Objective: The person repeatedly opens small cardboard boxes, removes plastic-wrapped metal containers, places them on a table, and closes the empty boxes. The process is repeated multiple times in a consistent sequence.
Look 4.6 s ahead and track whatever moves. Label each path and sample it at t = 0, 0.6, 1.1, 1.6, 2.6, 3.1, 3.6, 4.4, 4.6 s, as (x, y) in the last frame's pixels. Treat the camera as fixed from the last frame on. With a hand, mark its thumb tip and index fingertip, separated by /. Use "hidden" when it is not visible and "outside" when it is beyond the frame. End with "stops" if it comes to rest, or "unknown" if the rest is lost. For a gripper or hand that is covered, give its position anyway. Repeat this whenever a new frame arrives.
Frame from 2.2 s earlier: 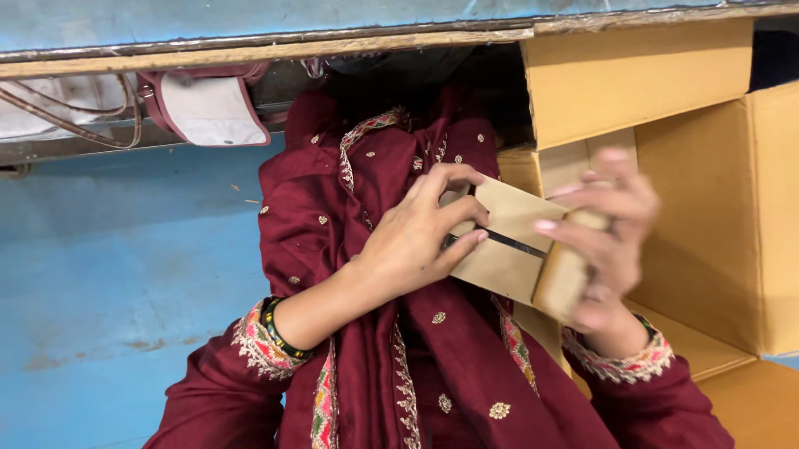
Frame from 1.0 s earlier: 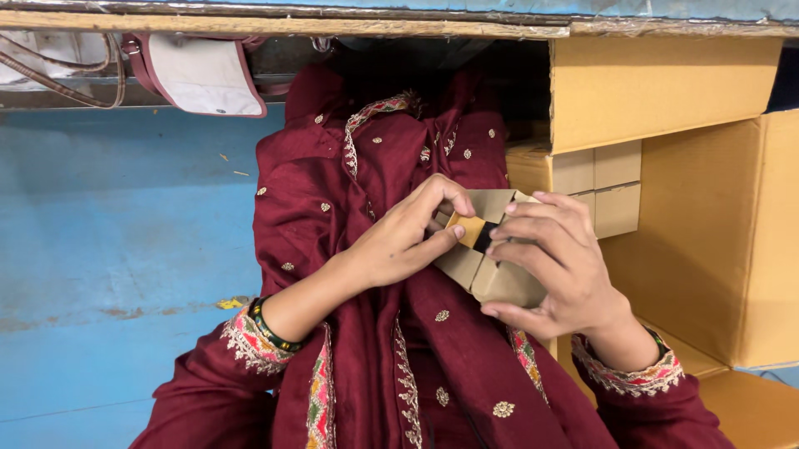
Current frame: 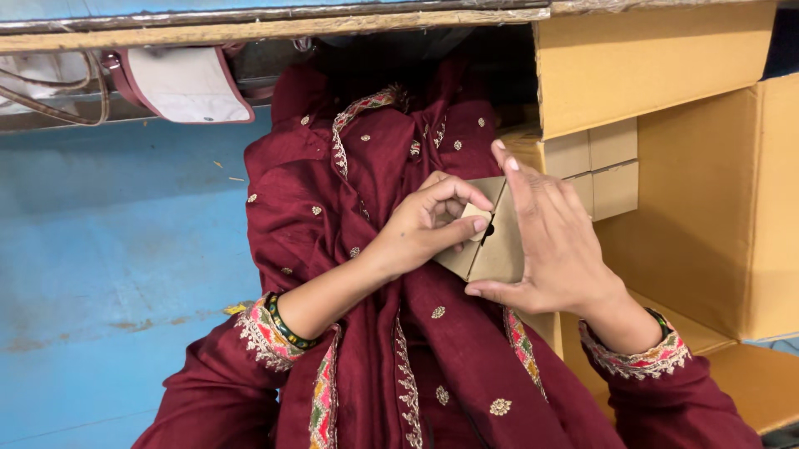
small brown cardboard box: (487, 234) (480, 237) (581, 183) hidden hidden hidden hidden hidden hidden
small brown cardboard box: hidden hidden hidden hidden (497, 259) (504, 257) (531, 252) (619, 233) (505, 251)
left hand: (480, 223)/(485, 207) (477, 221)/(474, 195) (356, 24)/(351, 8) outside unknown
right hand: (463, 291)/(513, 160) (461, 291)/(495, 168) (610, 293)/(761, 149) unknown

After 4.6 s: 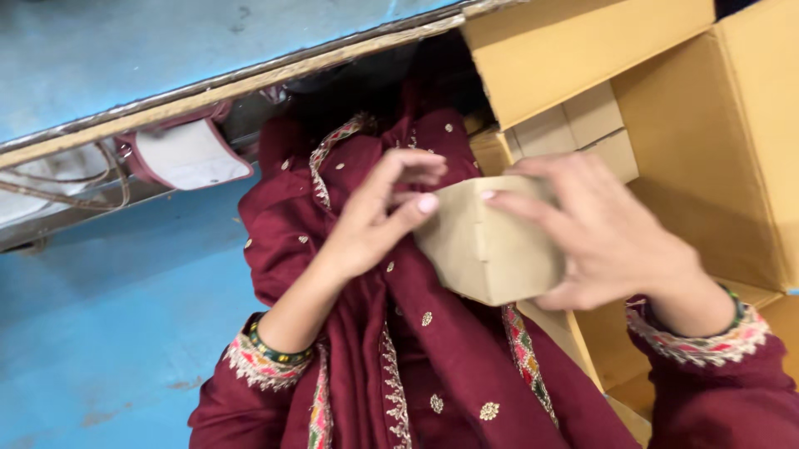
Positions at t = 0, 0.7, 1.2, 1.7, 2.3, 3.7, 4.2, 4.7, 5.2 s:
small brown cardboard box: (489, 239) (476, 224) (486, 222) (478, 215) (478, 212) (486, 227) (475, 248) (469, 245) (467, 224)
black cylindrical metal container: hidden hidden hidden hidden (480, 211) (482, 225) (470, 251) (466, 241) (460, 216)
clear plastic bag: hidden hidden hidden hidden (480, 211) (492, 228) (475, 255) (469, 245) (465, 208)
left hand: (440, 202)/(443, 162) (450, 210)/(461, 167) (469, 248)/(466, 207) (442, 227)/(441, 216) (438, 223)/(436, 214) (474, 281)/(466, 295) (458, 238)/(475, 185) (479, 156)/(476, 140) (477, 274)/(470, 253)
right hand: (541, 284)/(507, 198) (463, 281)/(469, 190) (470, 280)/(494, 212) (473, 268)/(475, 210) (496, 263)/(501, 204) (523, 266)/(535, 142) (497, 289)/(531, 178) (505, 299)/(515, 190) (492, 283)/(502, 175)

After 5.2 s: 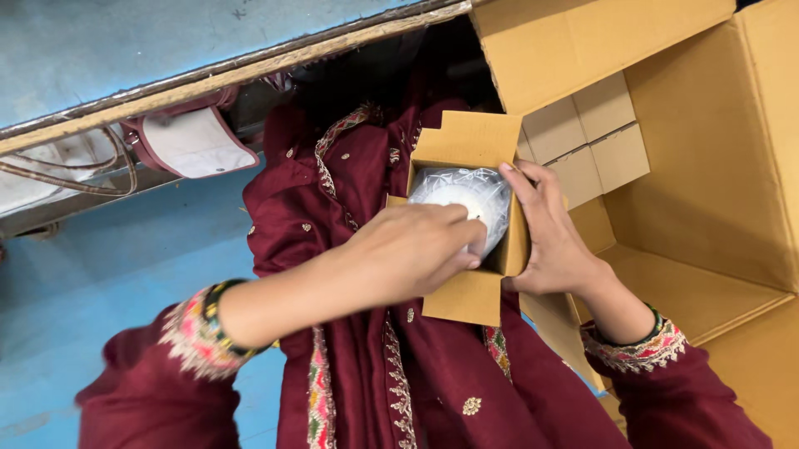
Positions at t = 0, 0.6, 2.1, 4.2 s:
small brown cardboard box: (467, 218) (458, 234) (473, 205) (461, 199)
black cylindrical metal container: (459, 210) (450, 231) (337, 235) hidden
clear plastic bag: (464, 202) (452, 224) (496, 234) (464, 213)
left hand: (474, 269)/(468, 248) (453, 291)/(471, 243) (327, 306)/(294, 283) (257, 207)/outside
right hand: (492, 279)/(504, 169) (488, 286)/(490, 190) (471, 264)/(468, 190) (485, 249)/(485, 192)

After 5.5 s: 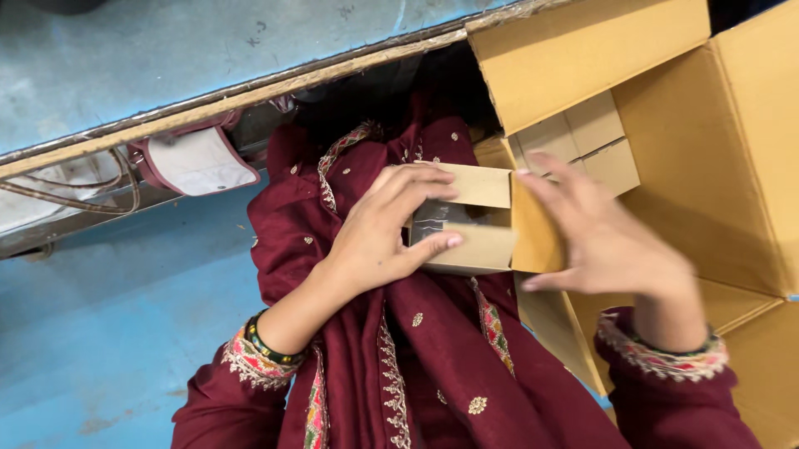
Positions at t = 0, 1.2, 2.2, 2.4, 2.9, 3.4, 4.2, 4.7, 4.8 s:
small brown cardboard box: (474, 220) (467, 226) (470, 225) (465, 227) (457, 227) (459, 225) (464, 233) stops
left hand: (456, 247)/(450, 188) (438, 234)/(439, 207) (442, 232)/(440, 200) (436, 232)/(437, 199) (444, 216)/(447, 204) (443, 217)/(448, 205) (448, 224)/(449, 216) (459, 224)/(443, 211) (453, 216)/(441, 208)
right hand: (530, 282)/(527, 170) (470, 269)/(474, 236) (477, 280)/(467, 199) (470, 281)/(448, 179) (453, 282)/(441, 164) (457, 282)/(440, 164) (458, 290)/(439, 174) (453, 291)/(436, 179) (451, 286)/(438, 179)

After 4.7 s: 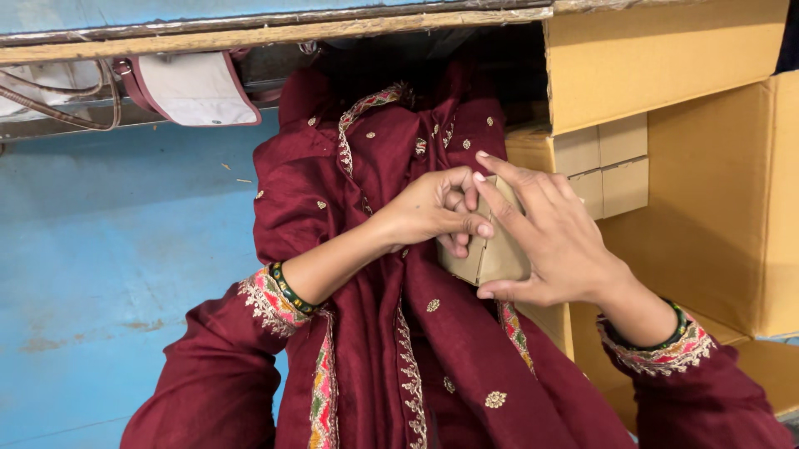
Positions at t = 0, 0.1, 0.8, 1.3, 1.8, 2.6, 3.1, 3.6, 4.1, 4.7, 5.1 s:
small brown cardboard box: (487, 237) (487, 236) (481, 228) outside hidden hidden hidden hidden hidden hidden hidden
small brown cardboard box: hidden hidden hidden hidden hidden (527, 217) (527, 217) (520, 219) (523, 228) (523, 227) (571, 273)
left hand: (484, 223)/(468, 206) (479, 215)/(466, 202) (449, 187)/(455, 193) (323, 116)/(332, 108) (271, 144)/(281, 138) (330, 156)/(338, 148) (376, 162)/(381, 153) (390, 179)/(393, 167) (383, 182)/(387, 169) stops
right hand: (473, 293)/(479, 178) (473, 288)/(483, 179) (464, 287)/(470, 204) (624, 184)/outside unknown

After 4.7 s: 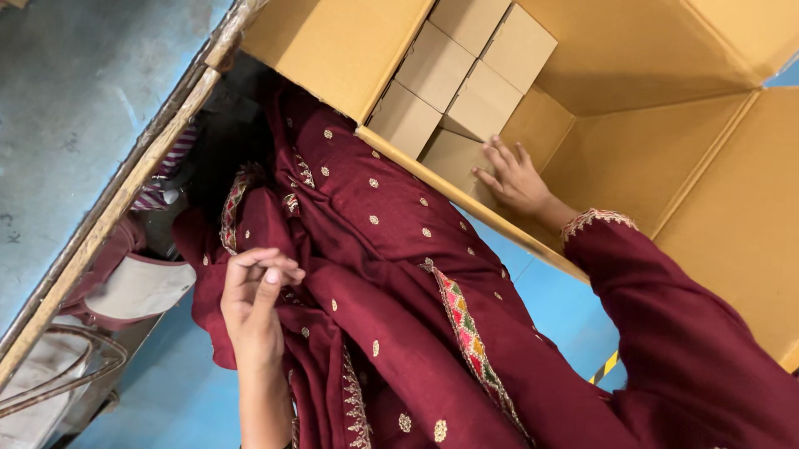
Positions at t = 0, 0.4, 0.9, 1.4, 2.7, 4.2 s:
small brown cardboard box: (462, 162) (527, 173) (427, 259) (372, 228) (342, 230) (368, 224)
left hand: (275, 271)/(273, 254) (276, 269)/(275, 253) (424, 290)/(370, 200) (412, 248)/(330, 172) (360, 221)/(338, 211) (386, 253)/(408, 258)
right hand: (490, 185)/(464, 161) (592, 181)/(532, 154) (537, 180)/(464, 227) (447, 270)/(322, 193) (402, 261)/(353, 201) (462, 210)/(375, 104)

